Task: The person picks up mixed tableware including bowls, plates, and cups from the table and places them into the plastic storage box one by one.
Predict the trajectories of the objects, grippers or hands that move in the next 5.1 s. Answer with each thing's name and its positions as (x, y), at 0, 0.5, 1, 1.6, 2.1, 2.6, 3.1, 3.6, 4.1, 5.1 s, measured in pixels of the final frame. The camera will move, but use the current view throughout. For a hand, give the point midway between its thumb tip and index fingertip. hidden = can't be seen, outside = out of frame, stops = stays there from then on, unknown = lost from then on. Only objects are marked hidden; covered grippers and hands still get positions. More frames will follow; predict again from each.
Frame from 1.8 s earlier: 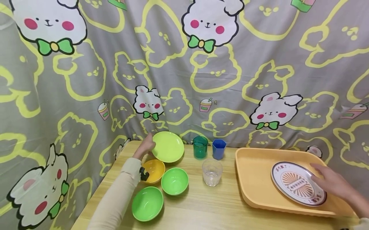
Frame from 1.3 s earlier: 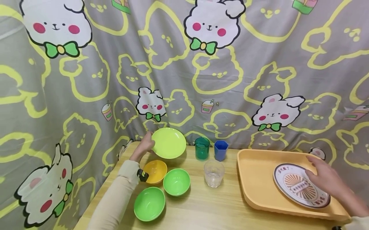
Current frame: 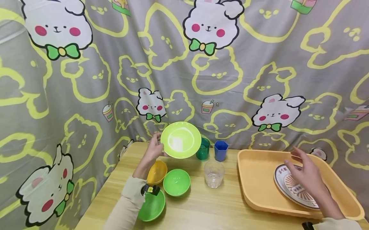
lime green plate: (181, 140) (186, 141) (195, 144) (202, 147) (209, 151) (216, 156) (221, 159) (221, 160) (221, 159) (251, 159)
left hand: (163, 140) (167, 142) (175, 146) (183, 147) (191, 150) (197, 152) (202, 155) (202, 155) (202, 154) (193, 158)
right hand: (292, 154) (284, 151) (274, 150) (258, 148) (254, 148) (244, 151) (239, 155) (239, 157) (240, 157) (274, 154)

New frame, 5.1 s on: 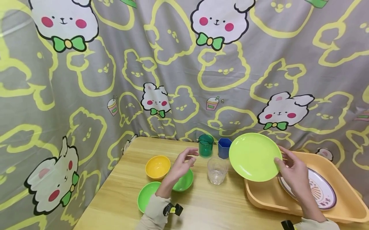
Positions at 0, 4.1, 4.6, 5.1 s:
lime green plate: (255, 157) hidden (307, 187) (307, 187)
yellow bowl: (158, 167) (158, 167) (155, 163) (155, 157)
left hand: (197, 154) (150, 165) (147, 160) (148, 154)

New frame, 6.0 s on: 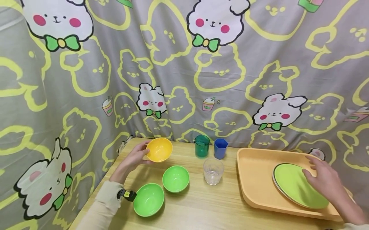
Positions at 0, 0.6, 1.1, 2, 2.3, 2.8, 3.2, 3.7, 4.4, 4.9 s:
yellow bowl: (159, 149) (166, 143) (173, 143) (188, 145) (194, 146) (201, 149) (208, 153) (213, 154) (219, 157) (220, 157)
left hand: (151, 146) (157, 140) (164, 140) (179, 141) (184, 141) (191, 144) (198, 146) (204, 148) (210, 150) (211, 150)
right hand: (308, 165) (301, 159) (292, 155) (270, 151) (262, 151) (249, 150) (236, 150) (228, 151) stops

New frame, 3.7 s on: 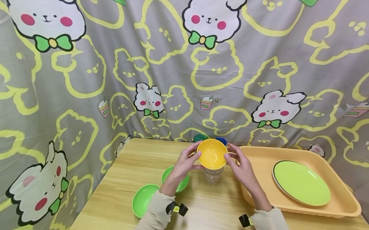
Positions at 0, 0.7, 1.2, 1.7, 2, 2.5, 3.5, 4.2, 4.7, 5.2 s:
yellow bowl: (212, 154) (218, 157) (219, 157) (231, 153) (240, 152) (252, 155) (255, 158) (255, 161) stops
left hand: (202, 147) (208, 150) (209, 150) (204, 150) (198, 153) (186, 154) (171, 161) (172, 166) (171, 170) (172, 171)
right hand: (227, 150) (228, 152) (230, 150) (243, 145) (252, 144) (264, 147) (266, 151) (267, 155) stops

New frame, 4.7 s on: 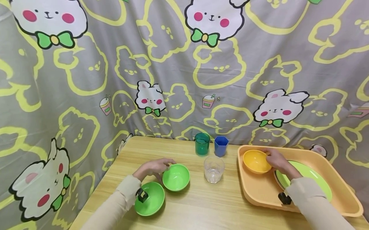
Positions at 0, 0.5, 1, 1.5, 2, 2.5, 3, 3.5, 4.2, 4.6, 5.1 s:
yellow bowl: (257, 162) (256, 159) (270, 169) stops
small green bowl: (176, 178) (176, 176) (174, 172) (172, 163) (176, 156) (180, 151) (186, 147) (194, 147) (206, 149) (215, 152) (223, 155)
left hand: (173, 169) (173, 170) (171, 166) (169, 155) (171, 148) (171, 143) (175, 141) (181, 141) (191, 142) (199, 145) (207, 147)
right hand: (267, 156) (266, 155) (270, 155) (273, 151) (274, 148) (272, 144) (270, 140) (264, 143) (253, 145) (245, 145) (238, 146)

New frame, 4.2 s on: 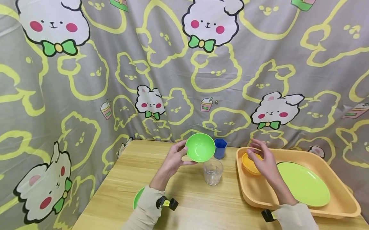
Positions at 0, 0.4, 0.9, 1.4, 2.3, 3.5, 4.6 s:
small green bowl: (200, 148) (208, 151) (216, 154) (221, 155) (221, 159) (230, 158) (242, 155)
left hand: (190, 144) (197, 147) (205, 149) (211, 151) (209, 154) (187, 171) (162, 187)
right hand: (251, 146) (243, 147) (236, 148) (234, 149) (232, 151) (241, 150) (254, 146)

